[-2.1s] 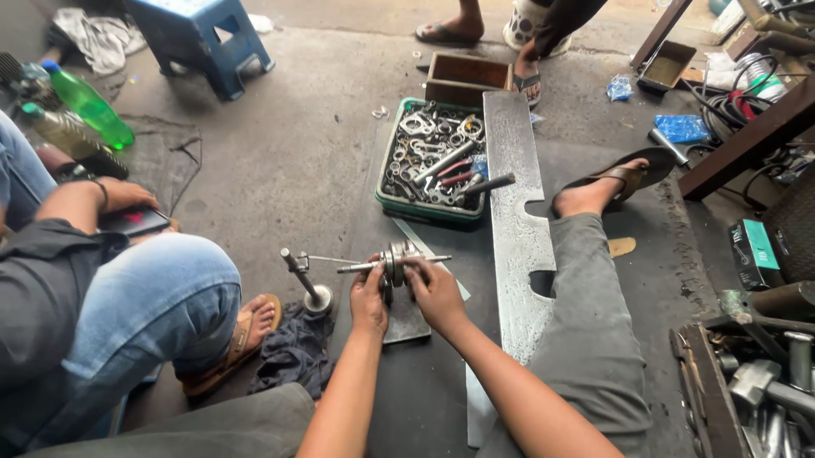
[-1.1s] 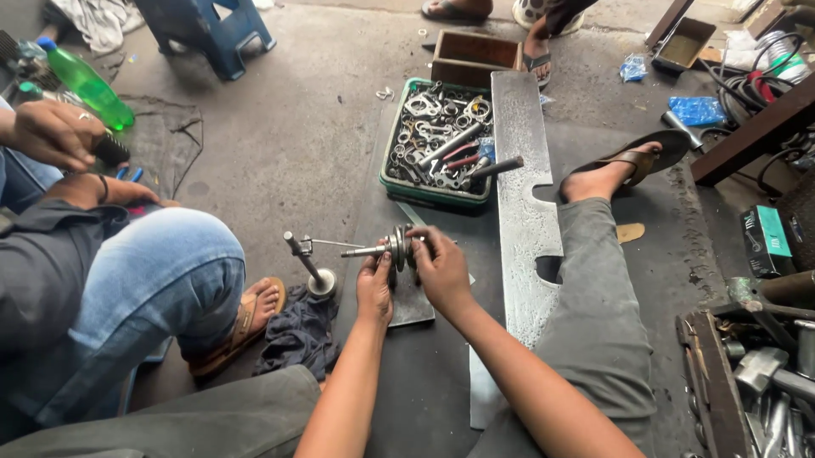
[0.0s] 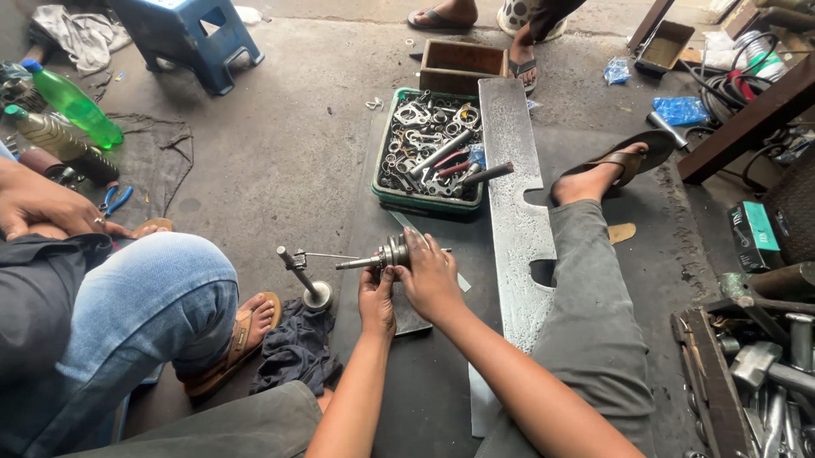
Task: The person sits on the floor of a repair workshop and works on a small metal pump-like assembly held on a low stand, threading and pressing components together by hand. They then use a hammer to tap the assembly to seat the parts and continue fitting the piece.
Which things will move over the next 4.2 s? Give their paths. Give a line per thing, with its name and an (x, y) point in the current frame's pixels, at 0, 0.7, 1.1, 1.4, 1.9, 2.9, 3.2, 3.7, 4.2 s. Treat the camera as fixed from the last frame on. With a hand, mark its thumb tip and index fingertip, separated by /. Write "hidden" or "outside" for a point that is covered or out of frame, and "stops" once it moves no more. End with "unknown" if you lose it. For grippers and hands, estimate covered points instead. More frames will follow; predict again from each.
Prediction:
left hand: (390, 269)/(380, 254) (372, 269)/(376, 255) (389, 266)/(382, 248) (393, 267)/(385, 246) (394, 261)/(386, 243) (309, 316)/(319, 320) (369, 303)/(372, 300) (392, 262)/(386, 245) (391, 269)/(383, 249)
right hand: (399, 268)/(408, 231) (404, 357)/(414, 327) (430, 291)/(413, 297) (425, 280)/(408, 292) (432, 264)/(420, 274) (410, 268)/(409, 267) (404, 289)/(405, 283) (394, 297)/(396, 288) (406, 253)/(396, 249)

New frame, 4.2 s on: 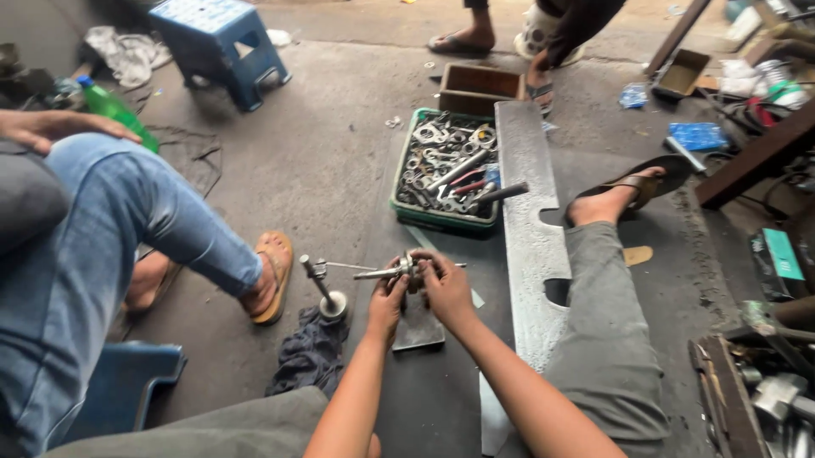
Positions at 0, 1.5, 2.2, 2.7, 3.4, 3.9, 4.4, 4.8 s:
left hand: (406, 279)/(399, 260) (406, 272)/(399, 255) (373, 266)/(373, 265) (367, 268)/(369, 266) (370, 265)/(374, 264) (375, 266)/(379, 267) (399, 274)/(397, 258) (399, 274)/(397, 259)

